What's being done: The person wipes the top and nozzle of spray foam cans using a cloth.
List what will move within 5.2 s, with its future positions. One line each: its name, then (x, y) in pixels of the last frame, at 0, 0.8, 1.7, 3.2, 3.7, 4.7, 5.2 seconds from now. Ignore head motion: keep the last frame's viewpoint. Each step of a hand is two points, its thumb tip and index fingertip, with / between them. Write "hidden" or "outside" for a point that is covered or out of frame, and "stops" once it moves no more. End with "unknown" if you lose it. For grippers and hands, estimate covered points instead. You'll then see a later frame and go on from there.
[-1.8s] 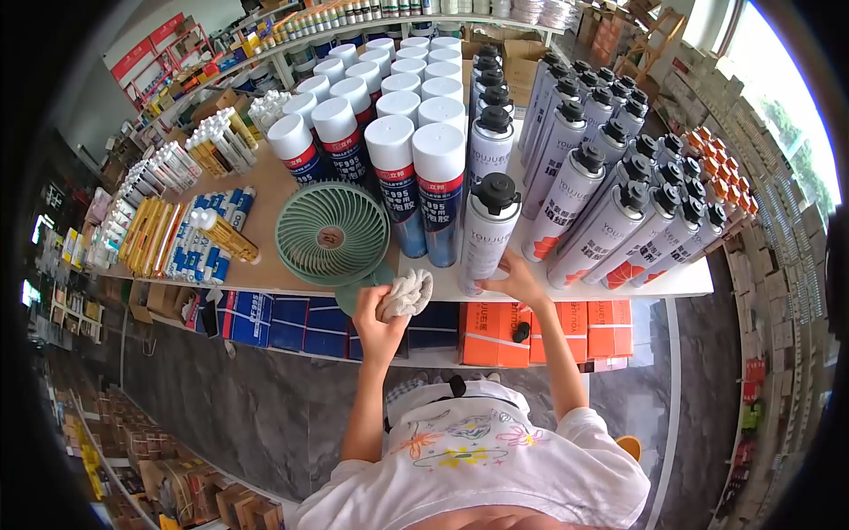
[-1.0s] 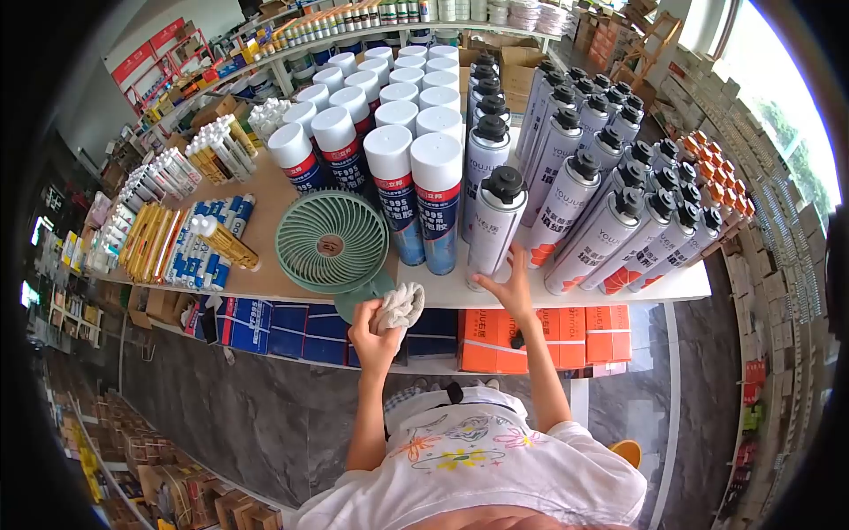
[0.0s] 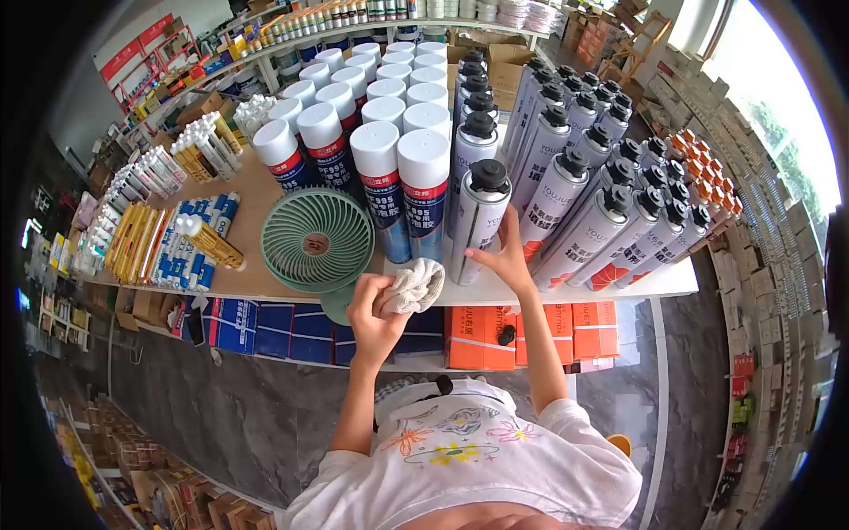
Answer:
off-white cloth: (413, 289) (470, 216) (505, 198) (492, 223) (473, 232) (393, 280) (414, 291)
lavender spray foam can with black nozzle: (478, 223) (491, 230) (487, 253) (493, 233) (489, 221) (486, 227) (477, 211)
left hand: (411, 299)/(397, 283) (462, 238)/(464, 210) (496, 222)/(506, 191) (492, 251)/(510, 234) (467, 246)/(477, 234) (393, 286)/(377, 276) (414, 299)/(397, 289)
right hand: (463, 253)/(497, 197) (467, 224)/(498, 193) (471, 216)/(508, 196) (471, 248)/(488, 220) (463, 250)/(490, 226) (462, 280)/(483, 262) (456, 268)/(478, 244)

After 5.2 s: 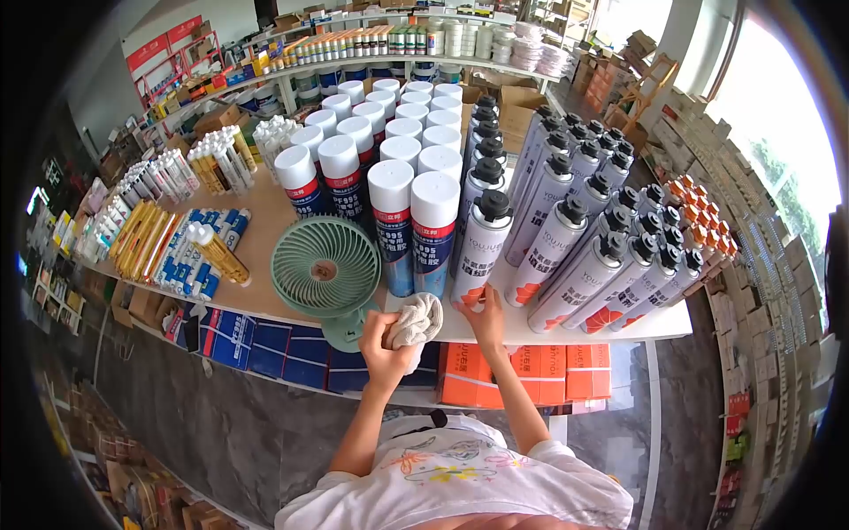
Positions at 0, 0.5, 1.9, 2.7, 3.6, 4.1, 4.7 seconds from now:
off-white cloth: (415, 323) (423, 339) (471, 355) (435, 342) (441, 342) (452, 265) (558, 233)
lavender spray foam can with black nozzle: (480, 252) (477, 246) (500, 242) stops
lavender spray foam can with black nozzle: (577, 286) (577, 286) (579, 282) (524, 281) (511, 274) (517, 279) (520, 280)
left hand: (414, 331)/(400, 321) (427, 347)/(410, 334) (471, 362)/(458, 349) (435, 348)/(425, 334) (442, 347)/(428, 335) (447, 280)/(438, 252) (555, 239)/(566, 214)
right hand: (456, 306)/(479, 283) (454, 301)/(480, 277) (550, 299)/(589, 287) (500, 302)/(531, 279) (486, 302)/(522, 283) (493, 288)/(542, 247) (494, 280)/(524, 252)

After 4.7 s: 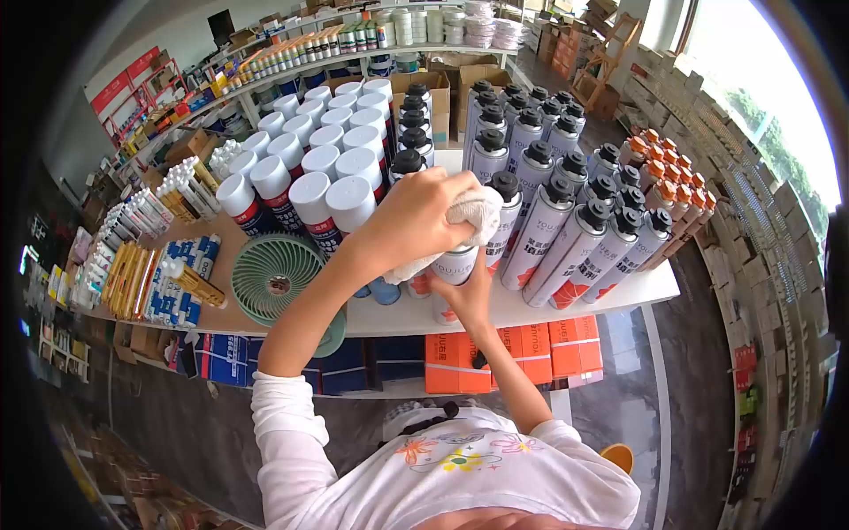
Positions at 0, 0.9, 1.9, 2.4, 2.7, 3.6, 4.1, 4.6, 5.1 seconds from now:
off-white cloth: (470, 219) (447, 223) (450, 237) (390, 246) (445, 241) (438, 260) (384, 275) (431, 260) (442, 266)
lavender spray foam can with black nozzle: (452, 269) (454, 269) (461, 269) (451, 266) (450, 297) (459, 267) (449, 269) (456, 270) (460, 267)
left hand: (467, 225)/(476, 196) (450, 224)/(442, 194) (449, 242)/(440, 216) (389, 257)/(375, 222) (451, 265)/(460, 251) (446, 279)/(439, 259) (404, 286)/(373, 255) (440, 273)/(433, 242) (450, 285)/(452, 252)
right hand: (428, 273)/(459, 239) (425, 277)/(459, 240) (426, 275)/(463, 235) (426, 275)/(459, 237) (432, 269)/(462, 237) (425, 269)/(461, 234) (439, 275)/(483, 225) (441, 262)/(472, 217) (439, 258)/(474, 215)

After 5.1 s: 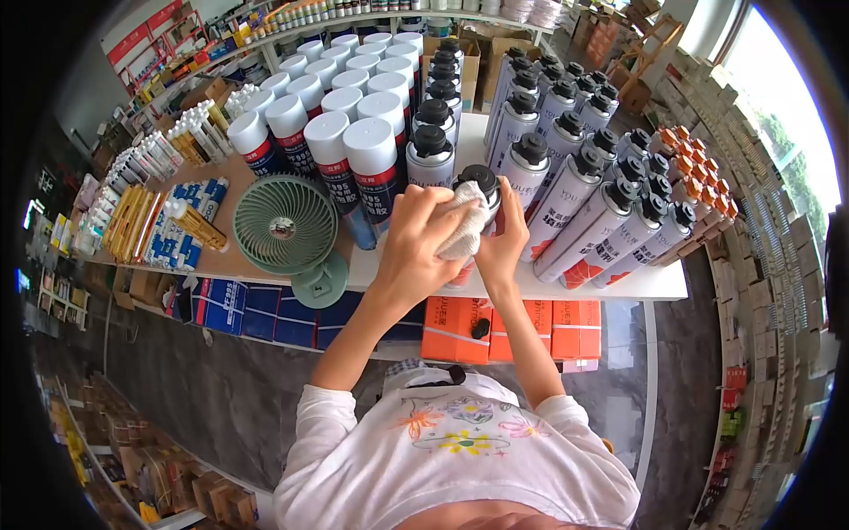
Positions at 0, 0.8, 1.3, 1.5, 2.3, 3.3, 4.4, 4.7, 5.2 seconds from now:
off-white cloth: (460, 220) (447, 214) (423, 202) (416, 222) (438, 212) (442, 217) (452, 211) stops
left hand: (466, 242)/(473, 205) (455, 234)/(456, 199) (433, 215)/(428, 184) (427, 232)/(419, 201) (440, 230)/(441, 193) (454, 233)/(445, 199) (455, 230)/(467, 198) (454, 216)/(454, 186) (454, 219)/(457, 189)
right hand: (456, 213)/(499, 173) (456, 216)/(498, 180) (445, 220)/(498, 190) (448, 209)/(503, 184) (448, 206)/(498, 181) (447, 226)/(489, 191) (453, 217)/(499, 201) stops

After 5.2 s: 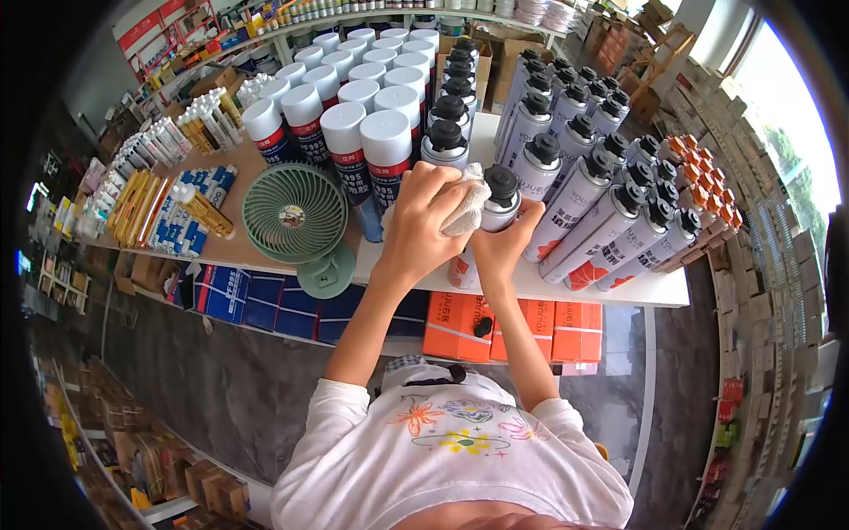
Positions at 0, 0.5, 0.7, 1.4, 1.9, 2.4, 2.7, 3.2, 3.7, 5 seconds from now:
off-white cloth: (464, 201) (440, 199) (456, 196) (455, 205) (466, 208) (420, 222) (426, 235) (446, 213) (467, 217) (454, 213)
left hand: (468, 213)/(472, 183) (454, 204)/(451, 177) (458, 207)/(462, 177) (456, 221)/(472, 191) (470, 223)/(479, 194) (428, 230)/(432, 198) (435, 246)/(442, 211) (461, 215)/(454, 185) (467, 230)/(472, 198) (457, 227)/(466, 208)
right hand: (460, 209)/(511, 198) (455, 210)/(508, 199) (452, 207)/(507, 196) (454, 205)/(503, 196) (458, 209)/(508, 198) (458, 219)/(515, 177) (467, 228)/(491, 181) (448, 225)/(489, 204) (455, 215)/(497, 206) (450, 213)/(497, 207)

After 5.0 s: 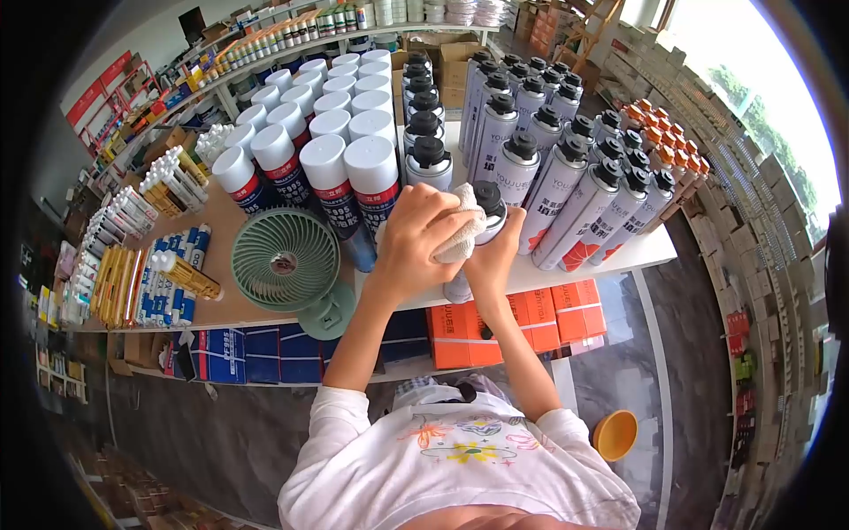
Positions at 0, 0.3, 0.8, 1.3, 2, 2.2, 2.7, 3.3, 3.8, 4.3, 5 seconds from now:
off-white cloth: (459, 225) (441, 213) (452, 224) (460, 226) (462, 230) (441, 210) (452, 228) (470, 240) (461, 224) (441, 222) (421, 230)
lavender spray foam can with black nozzle: (480, 235) (475, 234) (477, 231) (465, 273) (463, 275) (467, 247) (474, 239) (479, 235) (477, 234) (472, 240) (471, 238)
left hand: (464, 238)/(472, 218) (455, 218)/(449, 193) (457, 233)/(463, 211) (465, 239)/(467, 218) (469, 244)/(469, 223) (453, 220)/(450, 198) (454, 239)/(461, 215) (457, 244)/(476, 216) (459, 233)/(460, 206) (450, 234)/(451, 205) (435, 226)/(438, 201)
right hand: (449, 226)/(491, 211) (450, 223)/(493, 210) (448, 221)/(492, 209) (460, 211)/(505, 201) (457, 218)/(506, 203) (452, 217)/(493, 204) (448, 226)/(492, 212) stops

